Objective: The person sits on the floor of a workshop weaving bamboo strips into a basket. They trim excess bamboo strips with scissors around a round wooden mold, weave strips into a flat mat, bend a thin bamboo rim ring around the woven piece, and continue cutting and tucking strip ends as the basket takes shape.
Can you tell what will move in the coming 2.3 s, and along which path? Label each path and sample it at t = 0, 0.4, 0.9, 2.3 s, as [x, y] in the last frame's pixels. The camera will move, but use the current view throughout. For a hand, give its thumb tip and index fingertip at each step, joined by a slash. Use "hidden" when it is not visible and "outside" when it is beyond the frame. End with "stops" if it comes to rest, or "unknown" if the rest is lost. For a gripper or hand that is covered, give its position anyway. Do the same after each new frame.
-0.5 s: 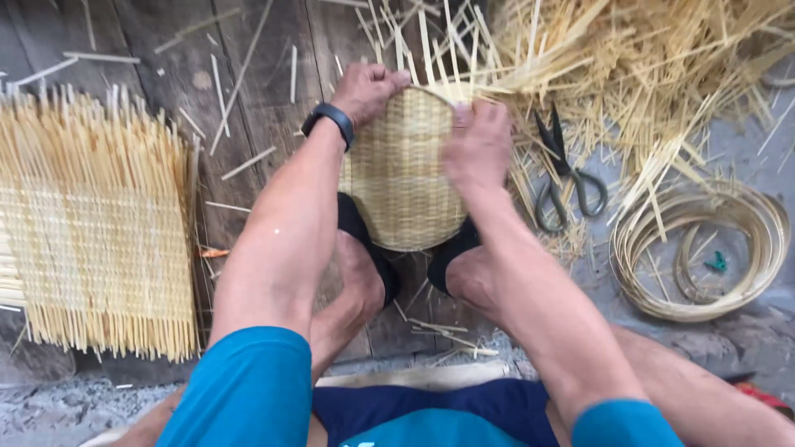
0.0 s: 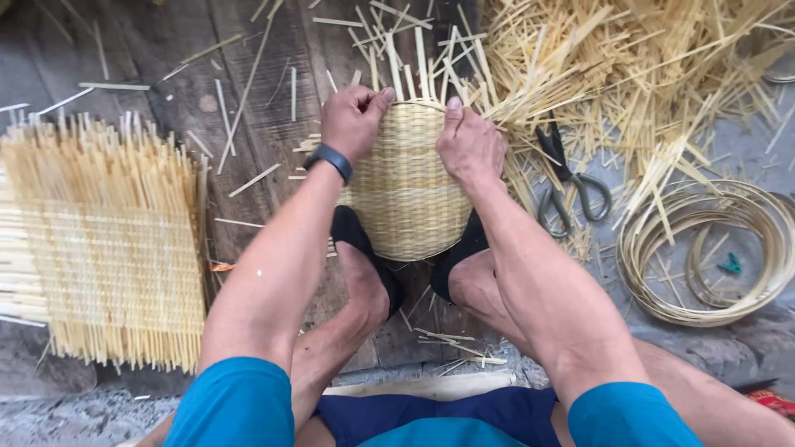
woven bamboo basket piece: [407, 180] [410, 166] [446, 115] [412, 168]
black metal scissors: [565, 180] [565, 180] [565, 180] [503, 195]
left hand: [389, 93]/[377, 113] [368, 87]/[361, 117] [448, 147]/[430, 141] [453, 183]/[409, 117]
right hand: [453, 97]/[454, 126] [465, 89]/[465, 126] [651, 203]/[662, 202] [505, 208]/[524, 217]

